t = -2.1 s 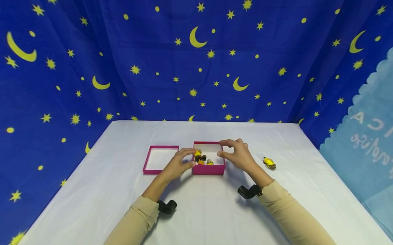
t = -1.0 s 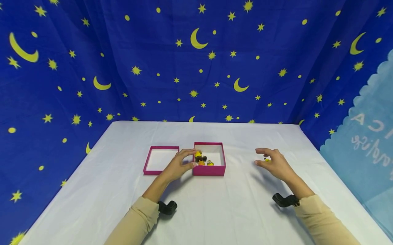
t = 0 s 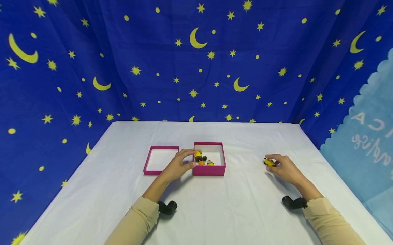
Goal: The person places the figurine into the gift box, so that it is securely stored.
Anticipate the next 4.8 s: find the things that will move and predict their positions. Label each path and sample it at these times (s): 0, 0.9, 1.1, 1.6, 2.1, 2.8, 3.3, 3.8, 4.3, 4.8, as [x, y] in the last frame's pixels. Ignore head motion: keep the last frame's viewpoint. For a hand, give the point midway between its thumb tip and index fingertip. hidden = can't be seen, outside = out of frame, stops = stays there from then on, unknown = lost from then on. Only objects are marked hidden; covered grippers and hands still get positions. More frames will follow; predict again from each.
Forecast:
yellow minion figurine: [270, 163] [269, 164] [267, 164] [263, 161] [267, 163] [266, 165] [261, 162] [252, 157] [237, 150] [223, 148]
right hand: [265, 162] [265, 165] [265, 164] [261, 160] [265, 162] [264, 165] [260, 162] [249, 156] [235, 151] [221, 148]

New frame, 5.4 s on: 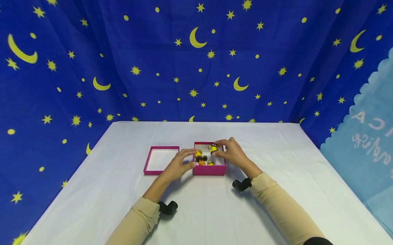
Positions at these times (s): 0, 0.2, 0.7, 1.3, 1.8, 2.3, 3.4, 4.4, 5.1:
right hand: [212, 149] [211, 150] [209, 152] [209, 154] [209, 155] [210, 154] [198, 154] [171, 160] [169, 164]

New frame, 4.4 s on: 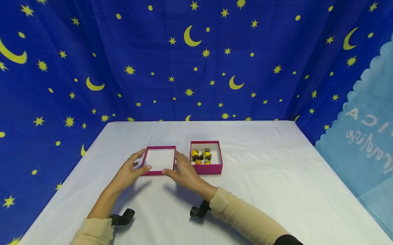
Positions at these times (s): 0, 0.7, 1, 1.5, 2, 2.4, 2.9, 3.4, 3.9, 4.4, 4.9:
pink gift box lid: [159, 161] [159, 161] [159, 161] [159, 161] [158, 161] [158, 160] [157, 158] [156, 153] [161, 149] [174, 146] [187, 141]
left hand: [146, 158] [141, 161] [142, 162] [143, 164] [144, 165] [144, 165] [142, 162] [139, 157] [145, 154] [159, 151] [171, 147]
right hand: [167, 160] [165, 163] [166, 164] [166, 166] [166, 165] [166, 165] [167, 162] [166, 157] [173, 154] [186, 151] [199, 147]

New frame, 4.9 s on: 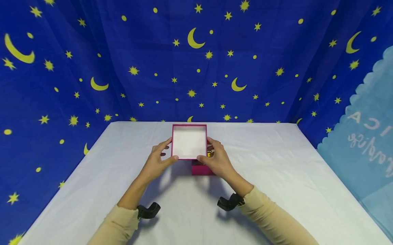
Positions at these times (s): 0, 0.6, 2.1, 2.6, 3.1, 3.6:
pink gift box lid: [189, 142] [200, 135] [208, 146] [208, 150] [207, 153] [207, 155]
left hand: [173, 147] [184, 141] [192, 149] [193, 154] [192, 157] [192, 158]
right hand: [201, 147] [212, 142] [221, 149] [221, 154] [219, 156] [219, 158]

